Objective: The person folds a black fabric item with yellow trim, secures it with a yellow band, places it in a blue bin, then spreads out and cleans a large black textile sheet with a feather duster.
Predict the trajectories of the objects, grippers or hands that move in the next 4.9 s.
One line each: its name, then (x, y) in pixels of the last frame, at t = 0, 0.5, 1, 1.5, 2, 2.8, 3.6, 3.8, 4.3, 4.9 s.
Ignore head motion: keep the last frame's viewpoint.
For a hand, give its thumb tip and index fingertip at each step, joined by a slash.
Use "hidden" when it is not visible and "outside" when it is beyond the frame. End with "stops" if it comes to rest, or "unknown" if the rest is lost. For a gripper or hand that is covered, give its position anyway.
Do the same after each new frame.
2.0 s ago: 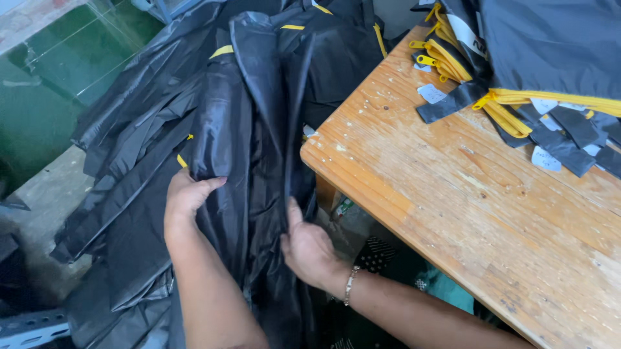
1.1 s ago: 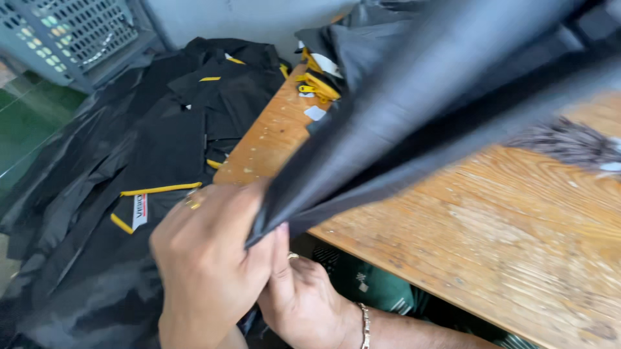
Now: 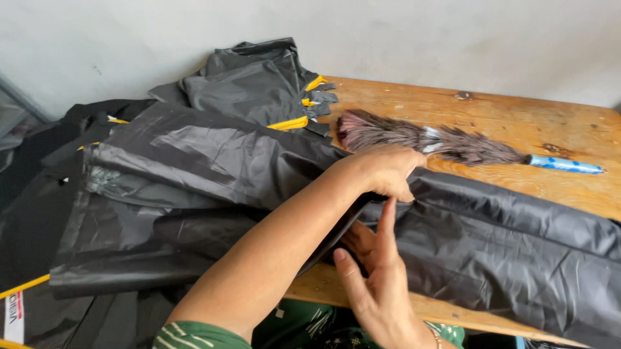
large black garment with yellow trim: (335, 213) (364, 212) (385, 211) (383, 230) (394, 231) (377, 219) (373, 213) (372, 211) (373, 243) (381, 227)
feather duster with blue handle: (441, 143) (441, 143) (441, 143) (441, 143) (442, 148) (435, 174) (484, 165) (436, 185) (401, 213) (374, 191)
left hand: (404, 199)/(409, 180) (427, 179)/(408, 167) (415, 248)/(387, 208) (371, 234)/(365, 225) (393, 236)/(388, 201) (376, 158)/(362, 161) (340, 148)/(339, 128) (347, 157)/(341, 147) (360, 196)/(343, 173) (361, 201)/(347, 169)
right hand: (342, 255)/(396, 198) (406, 223)/(414, 173) (418, 222)/(420, 200) (442, 242)/(438, 237) (458, 153)/(447, 135) (451, 188)/(436, 156) (498, 177)/(483, 161) (458, 193)/(442, 174) (425, 211)/(400, 186) (408, 184)/(377, 163)

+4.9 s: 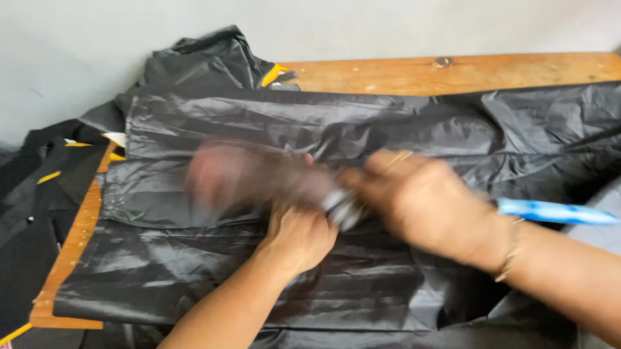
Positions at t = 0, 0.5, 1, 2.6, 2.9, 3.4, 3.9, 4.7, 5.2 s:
large black garment with yellow trim: (364, 233) (367, 223) (371, 229) (362, 215) (357, 220) (369, 231) (364, 228) (365, 233) (355, 231)
feather duster with blue handle: (349, 199) (411, 143) (485, 144) (481, 234) (418, 238) (469, 190) (514, 167) (484, 152) (393, 159)
left hand: (340, 207)/(321, 172) (342, 209)/(318, 173) (337, 224)/(313, 188) (405, 307)/(382, 227) (389, 268)/(374, 232) (379, 204)/(358, 177) (371, 198)/(346, 155) (372, 206)/(345, 163) (321, 206)/(311, 171)
right hand: (384, 191)/(347, 172) (431, 150)/(412, 135) (505, 153)/(488, 125) (473, 250)/(486, 252) (442, 246)/(417, 207) (490, 215)/(472, 168) (535, 180)/(530, 175) (493, 168)/(487, 148) (383, 175)/(390, 157)

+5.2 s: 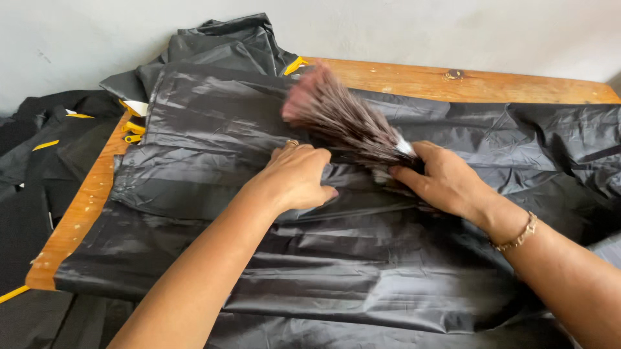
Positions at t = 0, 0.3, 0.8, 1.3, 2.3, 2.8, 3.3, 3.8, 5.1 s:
feather duster with blue handle: (408, 155) (417, 153) (414, 154) (410, 149) (380, 194) (423, 162) (414, 162) (401, 160) (406, 155)
left hand: (333, 196)/(324, 163) (330, 163)/(331, 158) (351, 190)/(340, 144) (390, 238)/(367, 186) (344, 233)/(340, 225) (352, 216)/(329, 213) (326, 198)/(306, 170) (341, 201)/(321, 170) (325, 191)/(308, 172)
right hand: (394, 171)/(401, 156) (410, 166)/(416, 168) (413, 168)/(426, 165) (423, 162)/(418, 154) (384, 207)/(382, 188) (421, 174)/(431, 170) (419, 166)/(407, 146) (407, 176)/(394, 148) (416, 163)/(400, 145)

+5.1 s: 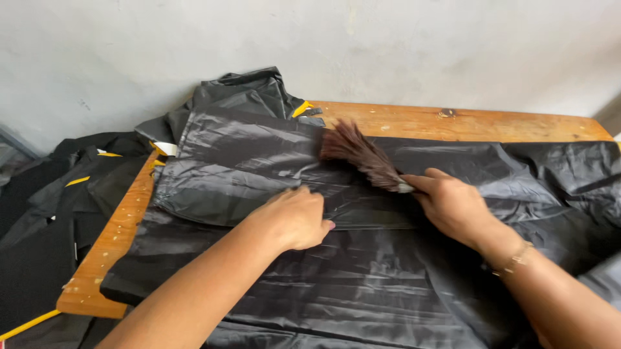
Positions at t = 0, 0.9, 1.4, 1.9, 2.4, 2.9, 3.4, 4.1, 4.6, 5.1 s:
feather duster with blue handle: (408, 186) (313, 191) (363, 189) (503, 193) (494, 202) (444, 225) (467, 212) (445, 345) (435, 324) (480, 191)
left hand: (331, 220)/(316, 202) (349, 192)/(330, 181) (348, 199)/(329, 168) (349, 196)/(324, 169) (345, 197)/(325, 170) (370, 214)/(352, 181) (354, 199)/(345, 173) (319, 162)/(317, 157) (327, 167)/(332, 163) (356, 217)/(345, 187)
right hand: (417, 193)/(402, 176) (313, 183)/(296, 181) (376, 191)/(359, 184) (521, 213)/(502, 190) (513, 219)/(493, 194) (467, 234)/(444, 213) (484, 227)/(471, 206) (459, 330)/(417, 329) (448, 311)/(410, 307) (492, 205)/(471, 172)

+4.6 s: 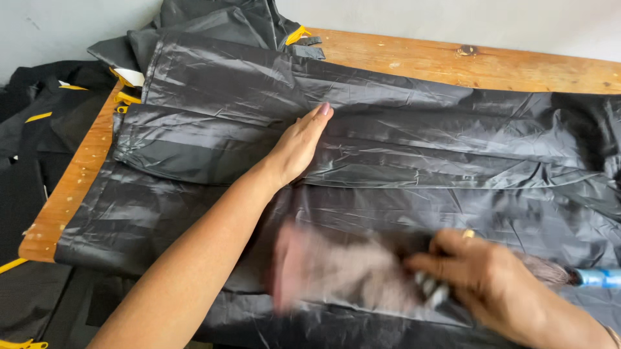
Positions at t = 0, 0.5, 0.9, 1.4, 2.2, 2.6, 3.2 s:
large black garment with yellow trim: (364, 204) (369, 208) (373, 204) (367, 204) (368, 202) (372, 198) (387, 195)
feather duster with blue handle: (432, 281) (502, 143) (462, 140) (428, 160) (484, 137) (458, 153) (454, 123)
left hand: (326, 108)/(330, 106) (355, 168)/(345, 134) (357, 171)/(345, 138) (330, 92)/(328, 67) (364, 153)/(333, 156) (368, 172)/(342, 162) (402, 222)/(402, 166)
right hand: (447, 269)/(407, 264) (513, 159)/(495, 120) (478, 152)/(456, 135) (439, 165)/(423, 148) (483, 151)/(491, 147) (425, 183)/(434, 157) (446, 131)/(465, 133)

